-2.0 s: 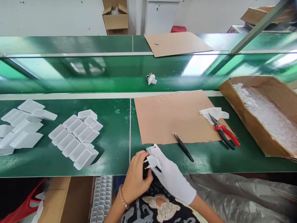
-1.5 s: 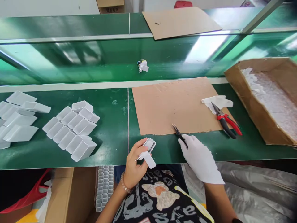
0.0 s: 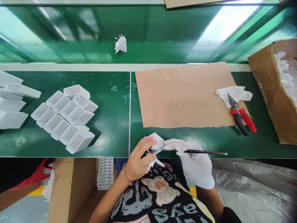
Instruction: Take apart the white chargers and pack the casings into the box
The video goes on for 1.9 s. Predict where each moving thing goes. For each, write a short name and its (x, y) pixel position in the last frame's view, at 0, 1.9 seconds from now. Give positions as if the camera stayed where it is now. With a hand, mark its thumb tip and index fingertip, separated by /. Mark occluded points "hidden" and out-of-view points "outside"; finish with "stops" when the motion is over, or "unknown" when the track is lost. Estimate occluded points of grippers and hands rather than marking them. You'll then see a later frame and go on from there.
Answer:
black tweezers: (195, 152) (188, 166)
left hand: (150, 156)/(159, 158) (152, 156)/(151, 148)
right hand: (177, 149)/(176, 152) (175, 158)/(170, 155)

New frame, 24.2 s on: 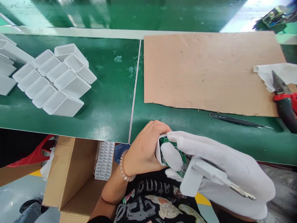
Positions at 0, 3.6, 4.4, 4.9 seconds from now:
white charger casing: (162, 151) (206, 138) (201, 128) (200, 127)
green circuit board with white plug cap: hidden (213, 144) (198, 123) (198, 123)
left hand: (177, 156)/(175, 138) (143, 125)/(146, 126) (203, 144)/(185, 105) (199, 134)/(194, 110)

